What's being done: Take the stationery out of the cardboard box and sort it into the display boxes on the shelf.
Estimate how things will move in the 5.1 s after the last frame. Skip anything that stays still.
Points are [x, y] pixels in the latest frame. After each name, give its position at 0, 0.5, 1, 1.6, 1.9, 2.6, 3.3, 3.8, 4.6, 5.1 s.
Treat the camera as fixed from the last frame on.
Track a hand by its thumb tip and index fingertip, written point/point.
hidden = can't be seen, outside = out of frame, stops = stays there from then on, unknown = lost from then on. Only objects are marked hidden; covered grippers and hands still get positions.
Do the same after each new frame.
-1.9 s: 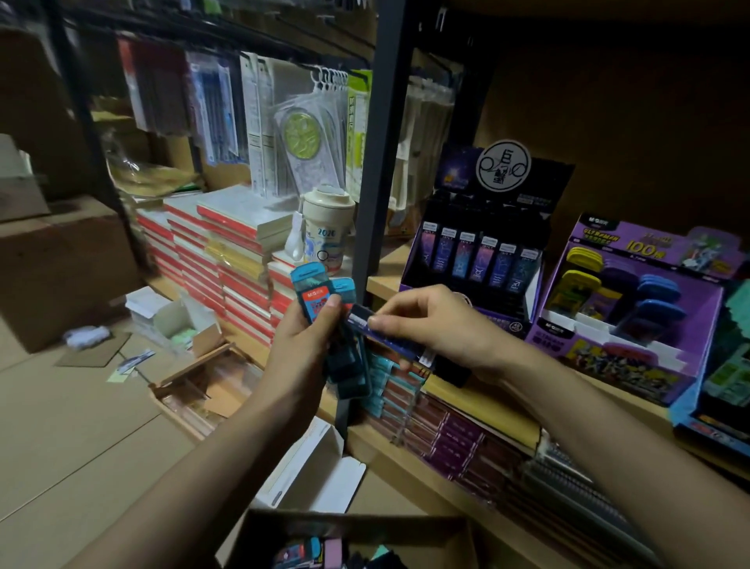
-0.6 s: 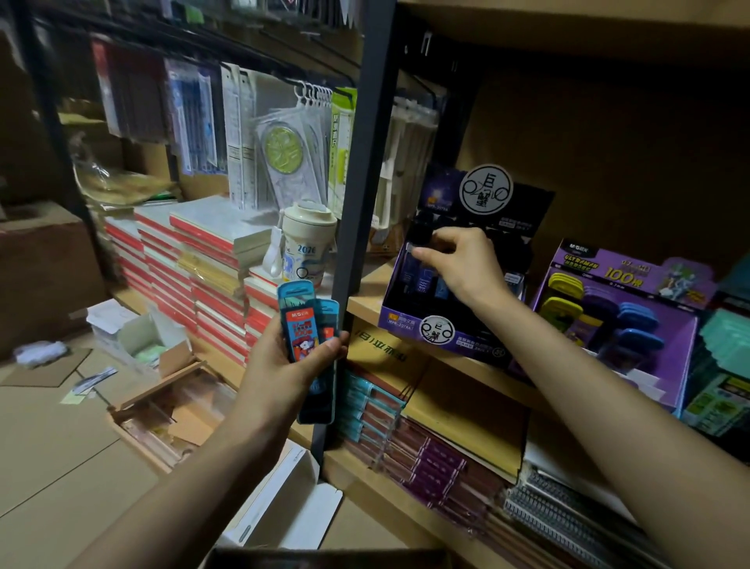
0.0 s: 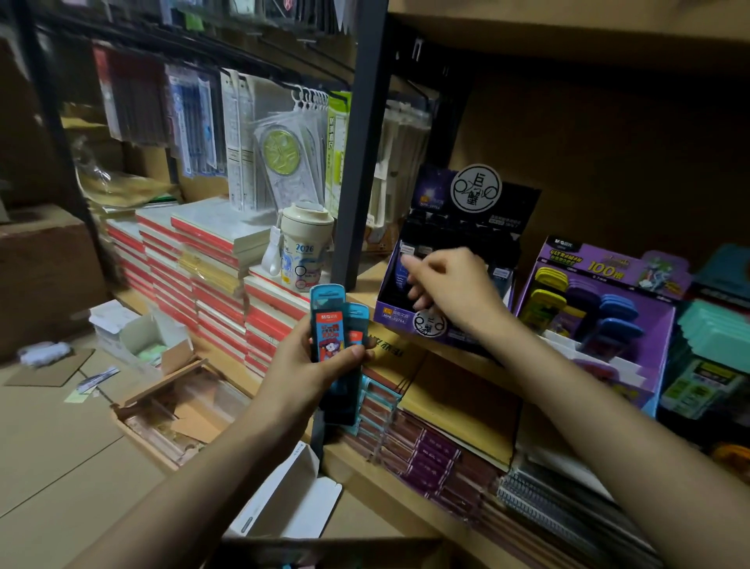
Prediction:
teal lead case with red cartoon label: [355, 340] [495, 388] [716, 309] [678, 340] stops
teal lead case with red cartoon label: [330, 343] [459, 376] [505, 376] [682, 334] outside [702, 340] hidden hidden hidden hidden
left hand: [360, 350]/[353, 313] [466, 385]/[466, 342] [493, 345]/[496, 350] [612, 312]/[612, 289] [711, 287]/[727, 256] [673, 315]/[655, 296] outside outside outside outside
right hand: [403, 257]/[407, 286] [502, 354]/[510, 353] [727, 283]/[742, 282] [693, 304]/[682, 293] outside outside outside outside outside outside

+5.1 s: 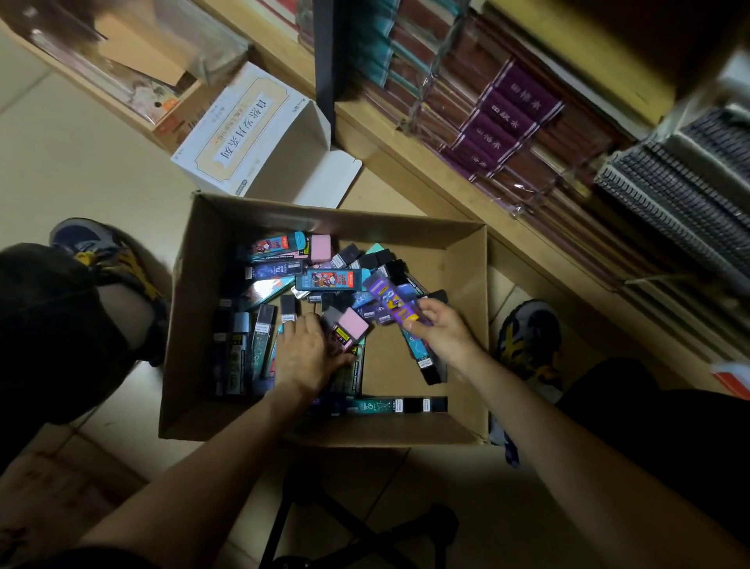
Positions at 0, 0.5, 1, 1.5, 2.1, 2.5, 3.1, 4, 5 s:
purple cartoon lead case: [394, 300] [423, 273] [485, 194] hidden hidden hidden hidden hidden hidden
blue cartoon lead case: hidden [439, 288] [461, 259] outside hidden hidden hidden hidden hidden
slim teal lead case with black cap: [420, 352] [423, 339] [432, 264] outside hidden hidden hidden hidden hidden
wide lead case with pink cap: [345, 336] [370, 297] [407, 229] outside hidden hidden hidden hidden hidden
slim teal lead case with black cap: [332, 316] [350, 275] [395, 181] outside hidden hidden hidden hidden hidden
left hand: [354, 352]/[317, 324] [384, 304]/[375, 298] [452, 271]/[434, 235] outside unknown
right hand: [403, 325]/[405, 310] [425, 295]/[420, 284] [478, 230]/[457, 208] unknown

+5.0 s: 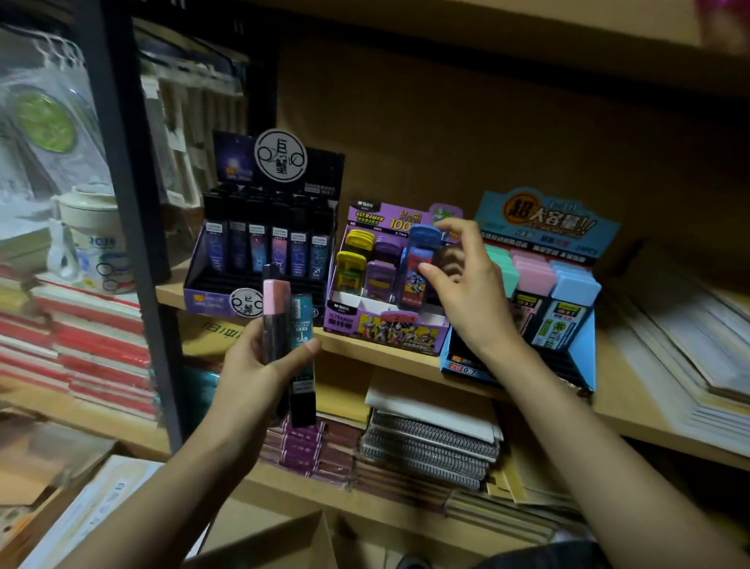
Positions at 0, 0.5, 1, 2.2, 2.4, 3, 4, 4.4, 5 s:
slim teal lead case with black cap: [302, 355] [304, 364] [298, 363] [343, 309] [279, 237] [233, 244] stops
wide lead case with pink cap: [277, 332] [281, 338] [270, 339] [271, 328] [178, 300] [120, 337] [243, 328] [465, 315] [535, 301]
slim teal lead case with black cap: hidden hidden [261, 323] [264, 309] [159, 290] [73, 328] [189, 307] [304, 332] [347, 341]
left hand: [318, 345]/[304, 315] [319, 353]/[303, 320] [311, 354]/[299, 321] [304, 344]/[296, 322] [208, 293]/[200, 291] [77, 317]/[109, 313] [198, 310]/[230, 310] [313, 335]/[328, 335] [353, 351]/[367, 349]
right hand: [418, 262]/[430, 224] [421, 258]/[438, 232] [397, 279]/[396, 250] [368, 262]/[359, 252] [302, 183]/[298, 175] [230, 202]/[230, 194] [267, 277]/[260, 271] [489, 274]/[487, 265] [559, 273]/[551, 263]

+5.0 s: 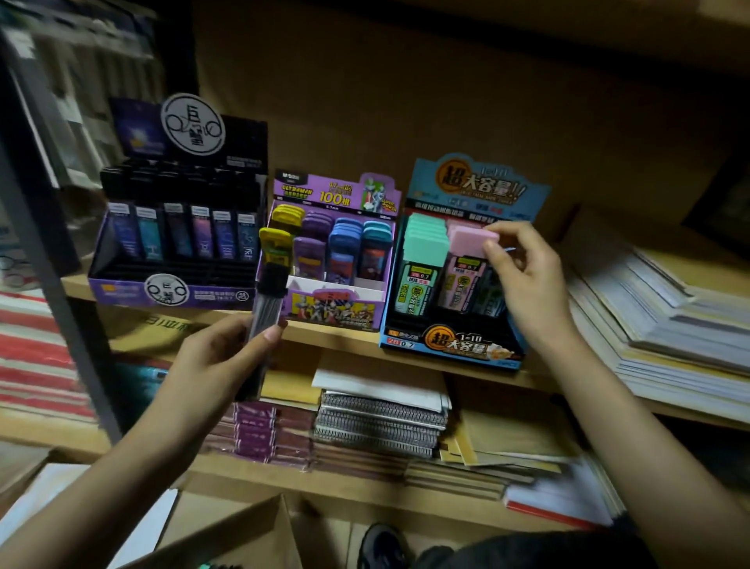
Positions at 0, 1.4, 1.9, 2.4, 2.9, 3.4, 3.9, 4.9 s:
wide lead case with pink cap: [464, 270] [459, 284] stops
slim teal lead case with black cap: [265, 323] [168, 264] [173, 192] [164, 221] [155, 219] [170, 230] stops
left hand: [272, 333]/[290, 330] [147, 297]/[161, 274] [123, 285]/[86, 248] [127, 289]/[99, 262] [121, 291]/[98, 262] [119, 287]/[96, 261] [75, 323]/[71, 293] outside
right hand: [486, 240]/[479, 230] [189, 238]/[183, 234] [195, 157]/[194, 142] [174, 183]/[173, 168] [164, 184]/[163, 167] [178, 201]/[174, 184] [169, 198]/[165, 159] outside

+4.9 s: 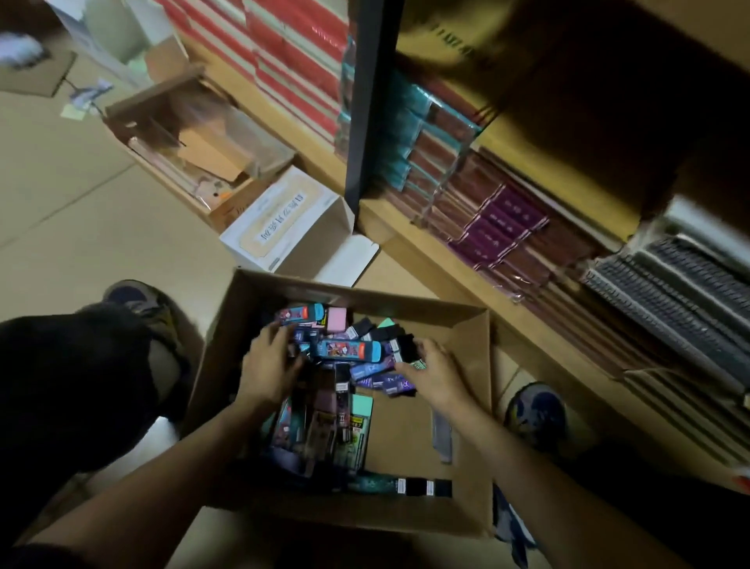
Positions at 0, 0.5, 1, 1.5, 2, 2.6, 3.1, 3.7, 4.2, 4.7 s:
slim purple lead case with black cap: hidden hidden hidden [376, 361] [403, 354] [414, 323] [429, 311] [526, 246] hidden hidden
slim teal-purple lead case with black cap: hidden hidden hidden hidden hidden [395, 331] [398, 319] [456, 272] outside outside
wide lead case with mint cap: [388, 327] [388, 327] [388, 327] [377, 343] [431, 368] [420, 420] [441, 457] [489, 405] [708, 81] outside
bunch of teal, pink and dark lead cases: [307, 317] [319, 336] [328, 334] [322, 337] [324, 345] [358, 359] [374, 381] [395, 298] outside outside
left hand: [301, 356]/[289, 326] [318, 368]/[310, 338] [331, 363]/[308, 325] [326, 360]/[321, 335] [336, 361]/[337, 353] [398, 360]/[393, 348] [433, 388]/[416, 345] [477, 304]/[449, 270] outside outside
right hand: [394, 366]/[409, 344] [386, 335]/[400, 334] [389, 324]/[396, 333] [372, 359]/[378, 345] [420, 358]/[425, 342] [425, 360]/[414, 347] [460, 357]/[439, 341] [552, 300]/[524, 293] unknown

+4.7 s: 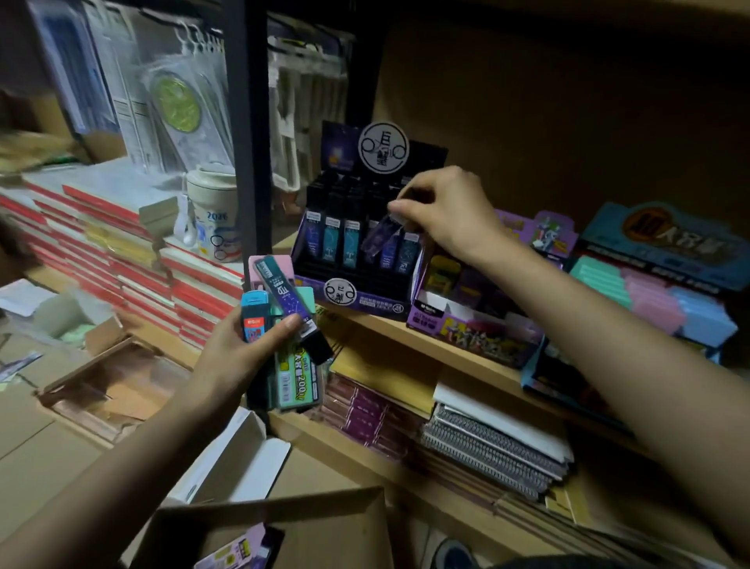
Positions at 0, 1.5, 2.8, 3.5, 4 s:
slim purple lead case with black cap: [386, 230] [378, 247] stops
slim teal-purple lead case with black cap: [292, 307] [272, 293] [408, 242] [410, 255] [410, 255]
wide lead case with mint cap: [295, 355] [285, 349] [277, 334] [318, 365] [402, 347]
bunch of teal, pink and dark lead cases: [260, 325] [243, 331] [237, 316] [286, 344] [333, 346]
left hand: [294, 321]/[289, 308] [275, 314]/[277, 304] [271, 308]/[270, 292] [318, 339]/[318, 322] [353, 335]/[348, 321]
right hand: [389, 200]/[394, 207] [286, 326]/[293, 328] [389, 231]/[397, 207] [327, 328]/[323, 332] [417, 313]/[416, 314]

